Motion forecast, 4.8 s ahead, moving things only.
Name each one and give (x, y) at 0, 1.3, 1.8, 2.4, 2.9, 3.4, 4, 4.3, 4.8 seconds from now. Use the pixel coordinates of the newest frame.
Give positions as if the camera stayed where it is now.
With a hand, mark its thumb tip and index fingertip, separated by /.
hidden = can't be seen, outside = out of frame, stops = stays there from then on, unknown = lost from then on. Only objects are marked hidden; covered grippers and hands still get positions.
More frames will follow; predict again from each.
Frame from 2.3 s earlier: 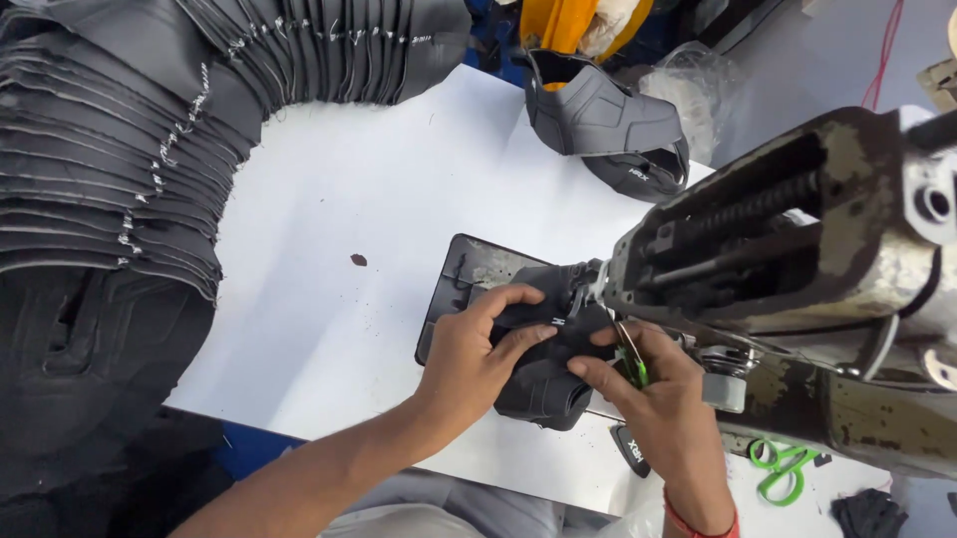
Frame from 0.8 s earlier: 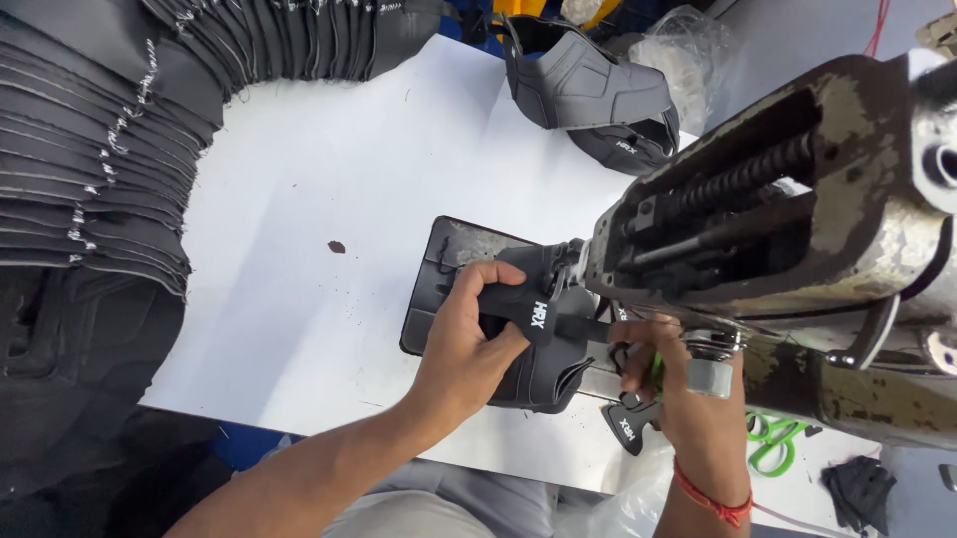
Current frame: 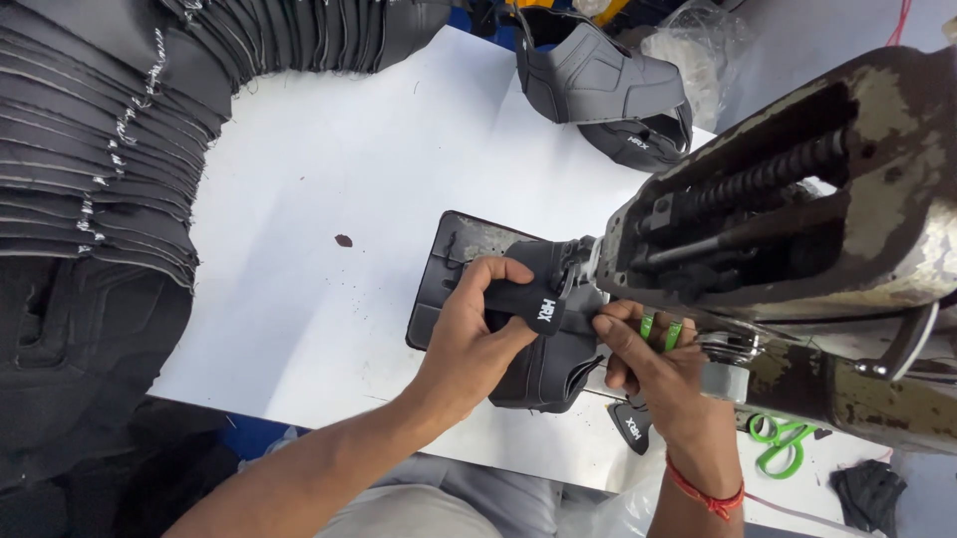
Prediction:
black shoe upper with HRX logo: (544, 329) (542, 316) (541, 289) (539, 293) (544, 286) (549, 259) (545, 245) (555, 244) (509, 286)
green-handled thread snips: (659, 329) (637, 338) (636, 309) (611, 412) (559, 425) (572, 387) (578, 362) (564, 367) (598, 408)
left hand: (541, 318)/(531, 282) (547, 311)/(529, 307) (546, 290)/(535, 273) (541, 308)/(545, 274) (537, 315)/(530, 241) (552, 285)/(553, 213) (549, 267)/(540, 192) (550, 266)/(552, 190) (528, 394)/(515, 411)
right hand: (603, 318)/(596, 322) (581, 325)/(596, 297) (591, 305)/(576, 295) (555, 386)/(586, 343) (530, 389)/(558, 347) (553, 357)/(572, 313) (567, 345)/(581, 294) (557, 347)/(576, 296) (574, 367)/(586, 326)

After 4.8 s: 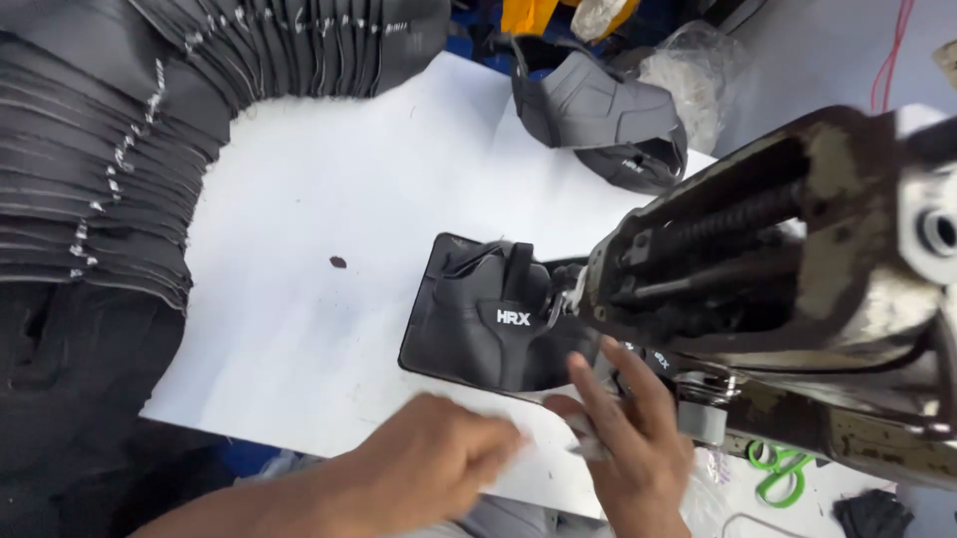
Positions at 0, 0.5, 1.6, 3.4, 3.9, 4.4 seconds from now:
black shoe upper with HRX logo: (501, 318) (515, 334) (527, 320) (545, 261) stops
green-handled thread snips: (589, 445) (544, 425) (582, 387) hidden (689, 381) (665, 437)
left hand: (515, 432)/(504, 448) (540, 290)/(561, 251) (527, 332)/(536, 277) (468, 264)/(473, 186) (33, 418)/outside (9, 371)/outside
right hand: (566, 401)/(576, 362) (561, 388)/(549, 348) (588, 355)/(578, 320) (661, 327)/(674, 317) (675, 360)/(683, 358) (622, 414)/(616, 404)

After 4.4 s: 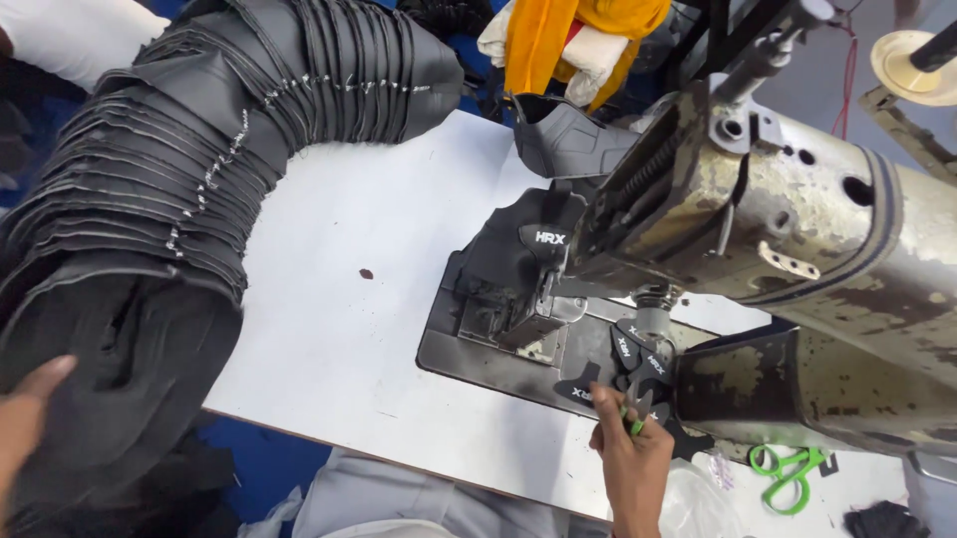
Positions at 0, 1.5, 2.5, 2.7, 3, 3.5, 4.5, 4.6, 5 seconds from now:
black shoe upper with strap: (120, 366) (543, 437) (554, 439) (554, 438) (554, 431) (540, 439) (532, 438) (531, 439) (518, 441)
green-handled thread snips: (637, 415) (699, 452) (634, 486) (634, 486) (651, 486) (633, 431) (622, 430) (622, 431) (612, 430)
black HRX logo patch: (586, 392) (657, 416) (541, 470) (541, 466) (540, 448) (541, 449) (530, 448) (529, 449) (513, 453)
left hand: (81, 358)/(30, 355) (523, 436)/(519, 403) (549, 440)/(543, 419) (549, 436)/(542, 417) (547, 417)/(537, 396) (546, 418)/(534, 404) (534, 419)/(530, 407) (534, 417)/(527, 407) (519, 417)/(507, 404)
right hand: (597, 396)/(594, 392) (650, 431)/(655, 417) (567, 472)/(583, 476) (570, 470)/(591, 474) (601, 455)/(611, 451) (562, 441)/(592, 405) (553, 440)/(589, 404) (551, 440)/(589, 403) (545, 454)/(591, 411)

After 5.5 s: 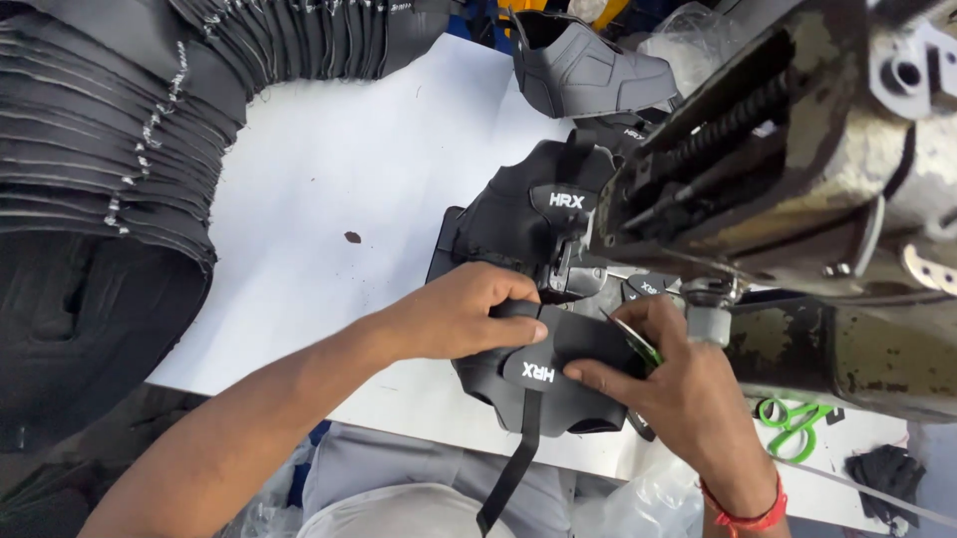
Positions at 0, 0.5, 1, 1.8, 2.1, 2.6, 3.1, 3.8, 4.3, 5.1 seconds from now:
black shoe upper with HRX logo: (531, 205) (531, 205) (531, 205) (531, 205) (531, 205) (531, 205) (531, 205) (571, 129) (537, 126) (562, 129)
black shoe upper with strap: (546, 366) (548, 328) (551, 329) (544, 300) (564, 298) (559, 298) (559, 293) (553, 267) (556, 260) (551, 270)
green-handled thread snips: (640, 344) (649, 303) (644, 304) (633, 296) (638, 299) (632, 300) (627, 313) hidden hidden hidden
black HRX logo patch: (538, 371) (542, 329) (544, 328) (543, 283) (550, 282) (540, 274) (553, 252) (540, 239) stops
left hand: (541, 336)/(533, 327) (545, 295)/(536, 298) (534, 308)/(549, 292) (531, 214)/(536, 190) (546, 292)/(545, 233) (544, 294)/(527, 229) (551, 277)/(558, 211) (543, 269)/(511, 215) (542, 266)/(504, 214) (538, 189)/(504, 196)
right hand: (575, 373)/(634, 317) (582, 333)/(604, 289) (580, 336)/(604, 281) (639, 313)/(594, 279) (584, 308)/(614, 276) (597, 305)/(606, 271) (598, 294)/(624, 305) (638, 252)/(618, 211) (635, 251)/(622, 213) (614, 269)/(627, 239)

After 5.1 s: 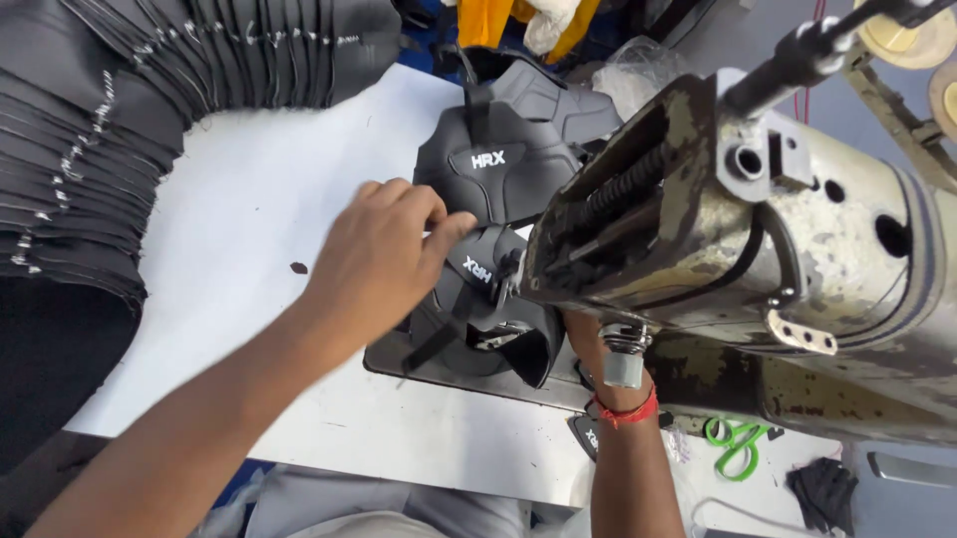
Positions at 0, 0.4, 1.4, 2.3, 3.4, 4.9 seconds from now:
black shoe upper with HRX logo: (493, 164) (426, 223) (406, 220) hidden hidden hidden
black shoe upper with strap: (486, 303) (474, 346) (450, 357) (468, 348) (476, 355) (481, 356)
green-handled thread snips: hidden hidden hidden (610, 371) (574, 354) (589, 348)
black HRX logo patch: (477, 269) (483, 308) hidden (473, 318) (489, 324) (485, 330)
left hand: (469, 224)/(439, 229) (417, 285)/(385, 286) (345, 278)/(333, 255) (435, 338)/(454, 232) (490, 339)/(468, 318) (485, 332)/(461, 318)
right hand: (566, 292)/(577, 262) (628, 325)/(630, 338) (430, 302)/(480, 293) (579, 365)/(574, 349) (525, 344)/(544, 358) (541, 341)/(544, 335)

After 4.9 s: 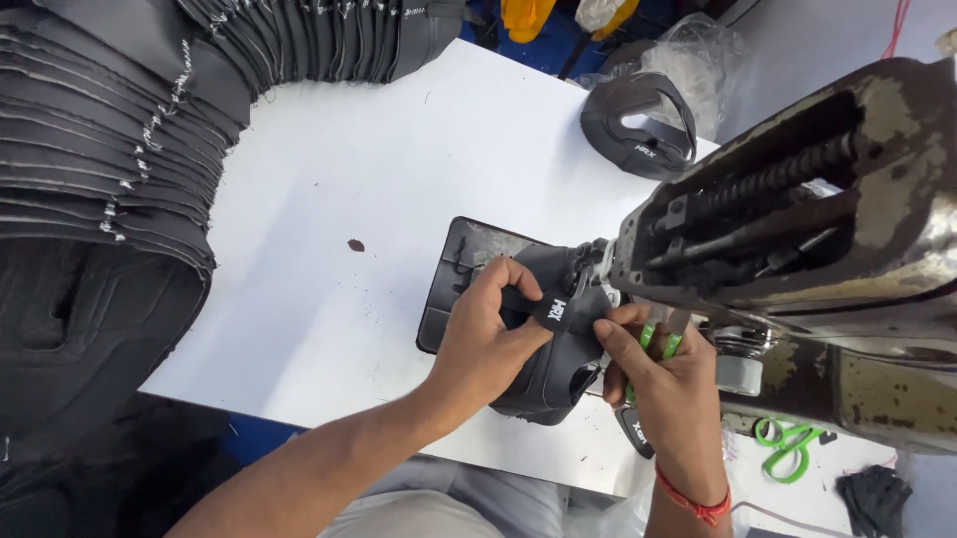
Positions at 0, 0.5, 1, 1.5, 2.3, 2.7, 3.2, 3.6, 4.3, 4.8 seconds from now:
black shoe upper with strap: (547, 338) (543, 336) (537, 325) (542, 309) (543, 291) (552, 290) (554, 270) (552, 250) (545, 257) (544, 298)
green-handled thread snips: (659, 333) (645, 328) (639, 327) (643, 324) (601, 412) (572, 418) (570, 396) (587, 358) (592, 358) (567, 393)
black HRX logo patch: (556, 311) (553, 312) (548, 310) (554, 297) (551, 285) (553, 290) (563, 264) (565, 242) (562, 241) (539, 288)
left hand: (557, 313)/(530, 298) (554, 315)/(526, 296) (546, 309)/(548, 300) (555, 301)/(543, 280) (544, 308)/(545, 266) (546, 311)/(528, 272) (554, 296)/(558, 243) (557, 270)/(552, 227) (542, 227)/(534, 252) (549, 309)/(566, 259)
right hand: (609, 324)/(610, 319) (588, 327)/(605, 312) (580, 320)/(597, 296) (585, 307)/(589, 315) (542, 388)/(579, 334) (530, 389)/(570, 343) (536, 369)/(572, 325) (564, 345)/(588, 291) (567, 347)/(589, 293) (580, 361)/(574, 319)

